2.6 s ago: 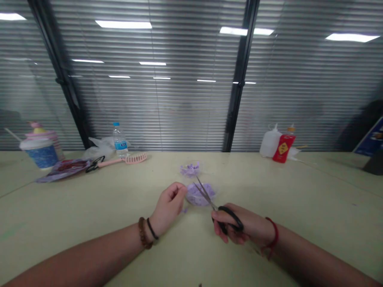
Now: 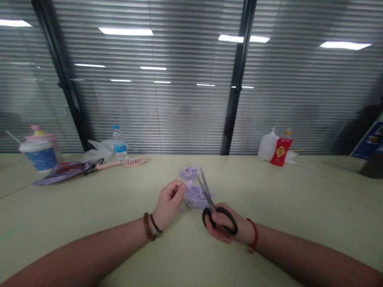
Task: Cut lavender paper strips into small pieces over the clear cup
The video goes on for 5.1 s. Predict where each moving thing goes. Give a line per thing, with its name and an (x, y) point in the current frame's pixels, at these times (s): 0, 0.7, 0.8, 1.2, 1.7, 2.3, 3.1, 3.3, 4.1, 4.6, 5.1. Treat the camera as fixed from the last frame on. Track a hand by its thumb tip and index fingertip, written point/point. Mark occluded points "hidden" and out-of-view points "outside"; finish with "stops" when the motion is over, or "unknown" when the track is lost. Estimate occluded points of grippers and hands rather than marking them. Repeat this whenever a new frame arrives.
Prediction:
black-handled scissors: (212, 206) (206, 213) (207, 213) (207, 213) (213, 204) (214, 203) (212, 209) (212, 210) (213, 208) (213, 206) (213, 204)
lavender paper strip: (187, 185) (188, 190) (189, 191) (190, 192) (190, 190) (188, 189) (192, 192) stops
left hand: (186, 186)/(184, 192) (189, 189)/(187, 195) (190, 190)/(188, 196) (191, 191)/(189, 197) (188, 190)/(186, 195) (188, 187)/(184, 194) (191, 192)/(188, 199) stops
right hand: (211, 216)/(211, 234) (201, 221)/(209, 236) (201, 221)/(209, 235) (201, 220)/(211, 235) (208, 210)/(220, 228) (209, 206)/(222, 228) (206, 215)/(218, 230) (206, 216)/(218, 231) (208, 209)/(217, 231) (208, 208)/(217, 228) (207, 207)/(221, 225)

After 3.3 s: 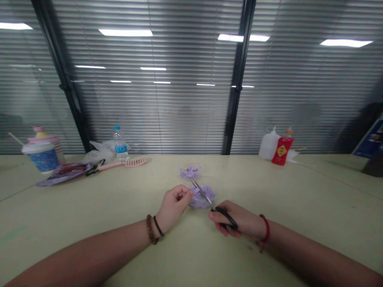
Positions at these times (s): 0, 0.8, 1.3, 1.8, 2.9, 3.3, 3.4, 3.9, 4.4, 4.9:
right hand: (208, 215)/(220, 230) (209, 209)/(219, 230) (210, 207)/(219, 227) (209, 206)/(223, 224) (207, 215)/(221, 232) (207, 208)/(222, 227) (208, 206)/(221, 226) (205, 216)/(218, 234) stops

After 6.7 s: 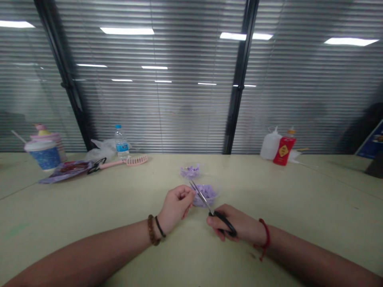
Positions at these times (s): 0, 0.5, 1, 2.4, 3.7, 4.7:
black-handled scissors: (212, 212) (213, 210) (214, 206) (215, 200) (213, 208) (215, 202)
right hand: (205, 219)/(220, 237) (206, 216)/(219, 232) (207, 209)/(218, 230) (211, 199)/(218, 223) (209, 210)/(220, 233) (209, 205)/(221, 229)

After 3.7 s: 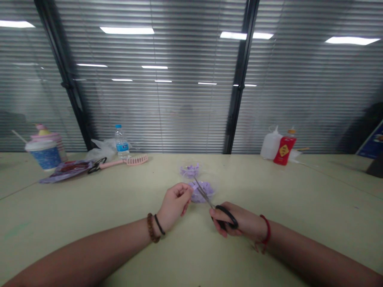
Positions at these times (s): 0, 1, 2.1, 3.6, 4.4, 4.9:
right hand: (209, 209)/(220, 232) (209, 204)/(220, 228) (206, 210)/(223, 229) (205, 221)/(221, 237) (205, 213)/(223, 230) (205, 219)/(220, 239)

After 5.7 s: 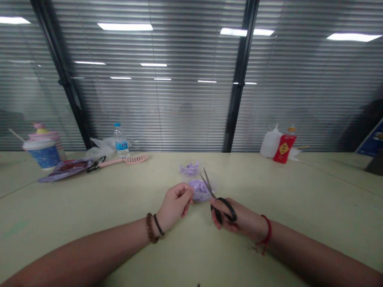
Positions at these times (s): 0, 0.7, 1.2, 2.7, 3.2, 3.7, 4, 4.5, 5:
black-handled scissors: (214, 197) (211, 209) (213, 206) (233, 175) stops
right hand: (209, 201)/(217, 227) (203, 216)/(218, 234) (207, 209)/(216, 233) (229, 174)/(226, 188) (226, 177)/(224, 189) stops

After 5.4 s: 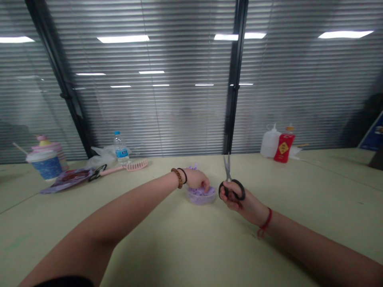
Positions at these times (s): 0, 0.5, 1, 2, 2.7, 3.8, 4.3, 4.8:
lavender paper strip: hidden hidden hidden (197, 161) (194, 156) (190, 160) (189, 163) (192, 207)
left hand: (196, 188)/(204, 195) (196, 174)/(204, 180) (191, 177)/(196, 173) (194, 164)/(201, 157) (196, 159)/(196, 158) (194, 157)/(189, 161) (188, 164)/(188, 161) (206, 204)/(199, 213)
right hand: (223, 182)/(222, 194) (223, 183)/(222, 194) (223, 183)/(223, 196) (221, 184)/(221, 196) (221, 185)/(221, 197) (221, 185)/(221, 197) (220, 186)/(220, 197) (220, 197)/(216, 200)

